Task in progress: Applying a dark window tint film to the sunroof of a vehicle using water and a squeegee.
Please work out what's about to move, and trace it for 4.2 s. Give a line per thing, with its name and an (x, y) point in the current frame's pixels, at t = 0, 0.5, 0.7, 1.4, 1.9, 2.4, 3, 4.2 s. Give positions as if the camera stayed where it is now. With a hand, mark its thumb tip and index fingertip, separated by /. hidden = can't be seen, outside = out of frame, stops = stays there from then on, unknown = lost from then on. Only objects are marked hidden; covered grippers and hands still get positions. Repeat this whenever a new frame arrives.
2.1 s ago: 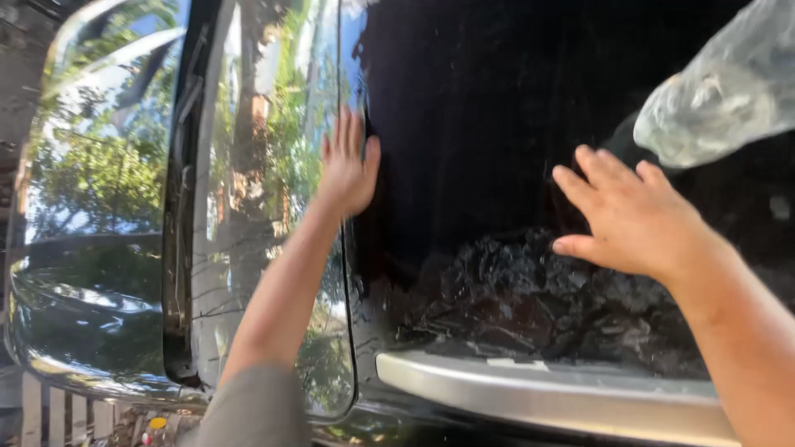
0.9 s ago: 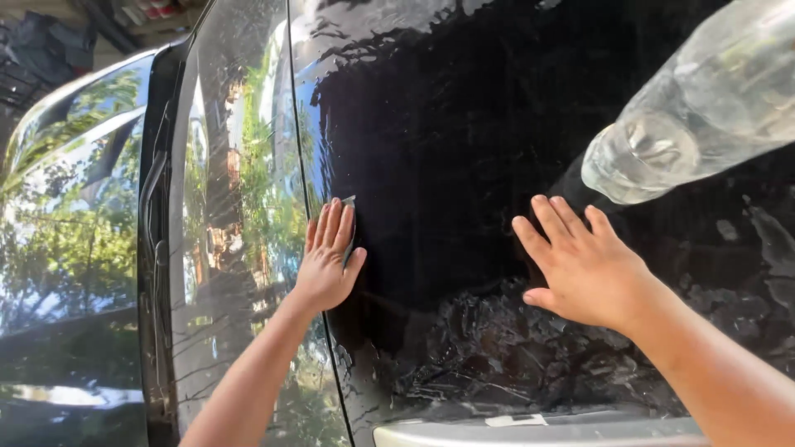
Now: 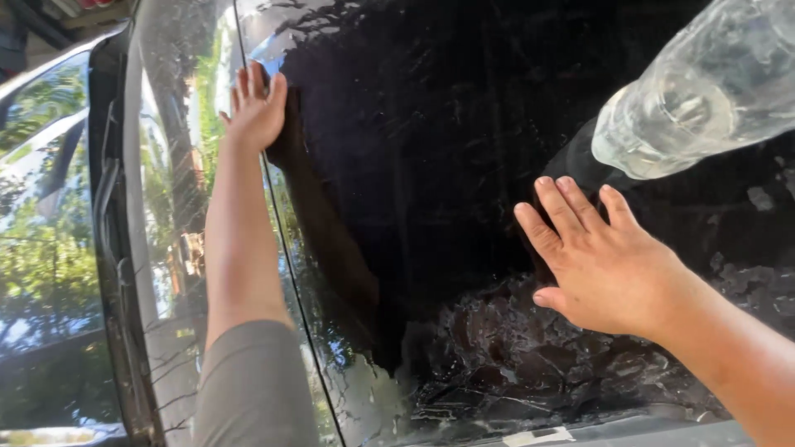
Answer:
small dark gray squeegee pad: (261, 77) (281, 135) (289, 158) (320, 246) (336, 171) (316, 128) (298, 181) (316, 273)
left hand: (280, 76)/(251, 61) (298, 136)/(274, 101) (284, 92)/(255, 70) (350, 275)/(321, 237) (366, 205)/(338, 164) (345, 148)/(322, 115) (328, 197)/(295, 166) (355, 307)/(324, 267)
right hand: (540, 288)/(531, 199) (542, 290)/(533, 203) (536, 297)/(522, 207) (537, 303)/(529, 218) (534, 300)/(528, 213) (524, 301)/(518, 209) (523, 295)/(522, 198) (500, 244)/(526, 172)

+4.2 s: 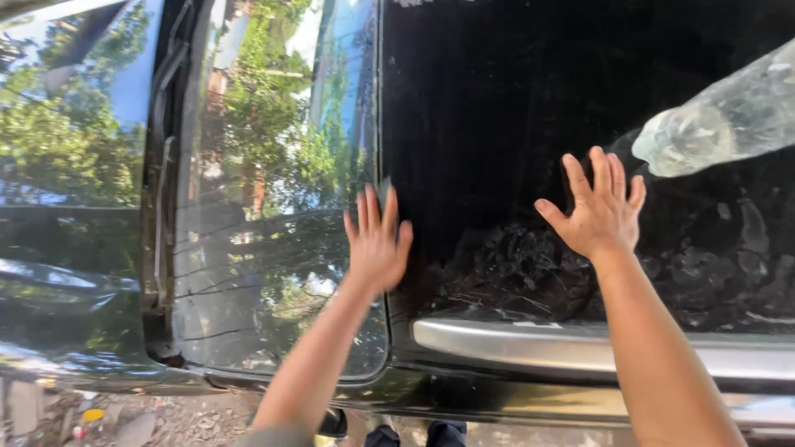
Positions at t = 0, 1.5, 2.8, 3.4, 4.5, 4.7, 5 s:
small dark gray squeegee pad: (384, 196) (386, 68) (432, 305) (448, 210) (392, 174) (395, 264) (374, 176)
left hand: (410, 230)/(390, 193) (413, 85)/(396, 55) (410, 296)/(427, 284) (417, 374)/(390, 350) (409, 379)/(389, 353) stops
right hand: (538, 203)/(568, 157) (528, 205)/(560, 152) (447, 281)/(448, 251) (451, 231)/(452, 210) (397, 208)/(383, 182) (413, 286)/(391, 261) (375, 206)/(366, 172)

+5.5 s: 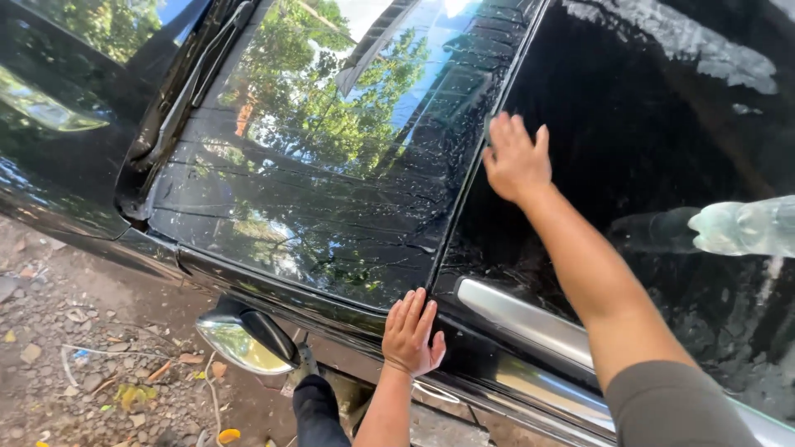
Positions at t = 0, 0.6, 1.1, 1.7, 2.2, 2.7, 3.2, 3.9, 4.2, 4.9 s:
small dark gray squeegee pad: (496, 127) (481, 167) (478, 166) (481, 214) (457, 223) (456, 241) (459, 223) (471, 140) (453, 207) (487, 132)
left hand: (438, 329)/(431, 298) (437, 323)/(430, 294) (438, 320)/(431, 291) (438, 319)/(428, 291) (442, 300)/(419, 278) (433, 285)/(407, 265) (432, 291)/(409, 270) (427, 286)/(403, 265) (429, 291)/(406, 270) (434, 288)/(411, 267)
right hand: (488, 151)/(495, 120) (473, 199)/(479, 165) (468, 195)/(479, 156) (479, 244)/(478, 205) (449, 246)/(459, 206) (455, 251)/(451, 222) (467, 246)/(462, 220) (465, 163)/(469, 131) (456, 229)/(456, 193) (475, 153)/(492, 117)

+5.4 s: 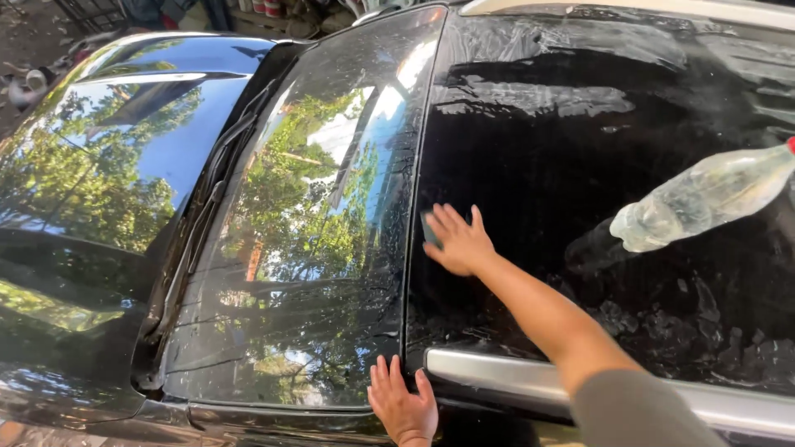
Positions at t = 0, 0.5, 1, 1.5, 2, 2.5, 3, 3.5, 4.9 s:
clear plastic bottle with red cap: (706, 196) (706, 196) (706, 196) (706, 196) (706, 196) (706, 196) (706, 196) (706, 196) (643, 301)
small dark gray squeegee pad: (431, 230) (431, 222) (435, 190) (426, 171) (434, 184) (405, 326) (429, 352) (474, 378) (373, 381)
left hand: (420, 372)/(393, 357) (418, 369)/(392, 353) (417, 373)/(390, 355) (423, 373)/(394, 354) (423, 368)/(394, 348) (422, 352)/(393, 335) (427, 356)/(418, 342) (469, 389)/(461, 380) (389, 381)/(375, 353)
right hand: (427, 248)/(431, 216) (429, 245)/(429, 214) (437, 205)/(440, 186) (425, 185)/(425, 160) (441, 193)/(435, 179) (419, 337)/(409, 315) (449, 369)/(443, 357) (571, 346)/(578, 321) (672, 322)/(665, 294)

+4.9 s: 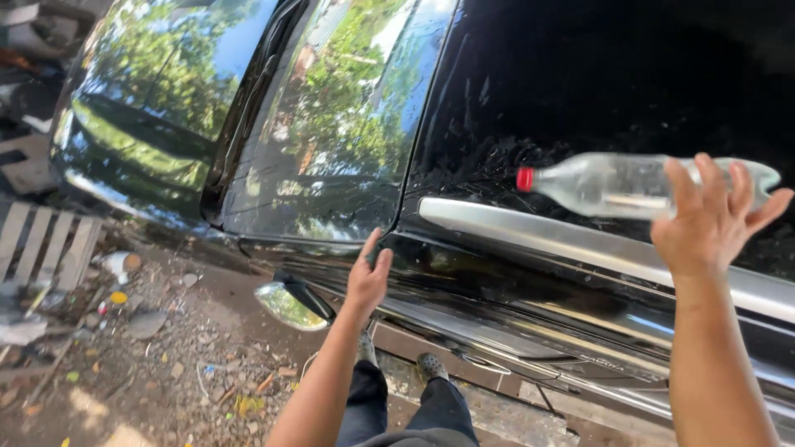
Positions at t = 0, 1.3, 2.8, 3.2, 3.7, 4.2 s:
small dark gray squeegee pad: (373, 251) (440, 169) (422, 152) (437, 156) (428, 156) (424, 153)
left hand: (385, 252)/(378, 230) (449, 176)/(457, 141) (424, 178)/(433, 151) (438, 182)/(449, 150) (428, 188)/(435, 157) (424, 183)/(433, 152)
right hand: (681, 217)/(673, 182) (670, 251)/(675, 221) (677, 240)/(685, 217) (681, 243)/(678, 215) (679, 243)/(679, 212) (678, 252)/(682, 219)

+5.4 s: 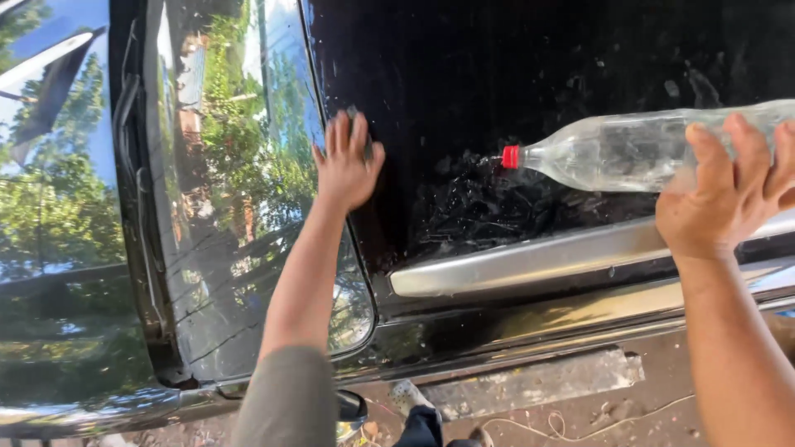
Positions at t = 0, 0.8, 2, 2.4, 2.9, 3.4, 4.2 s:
clear plastic bottle with red cap: (652, 150) (653, 150) (653, 182) (652, 187) (644, 186) (639, 189) (626, 185)
small dark gray squeegee pad: (355, 129) (384, 214) (366, 145) (373, 213) (370, 225) (380, 226) (336, 138)
left hand: (380, 149)/(361, 116) (401, 246)/(393, 209) (388, 171)/(371, 132) (389, 240)/(376, 198) (382, 240)/(368, 204) (391, 239)/(374, 201) (362, 140)/(336, 116)
right hand: (707, 194)/(689, 155) (711, 191)/(700, 158) (694, 192)/(683, 160) (695, 195)/(678, 170) (690, 197)/(676, 167) (686, 198)/(668, 177) (670, 200)/(658, 169)

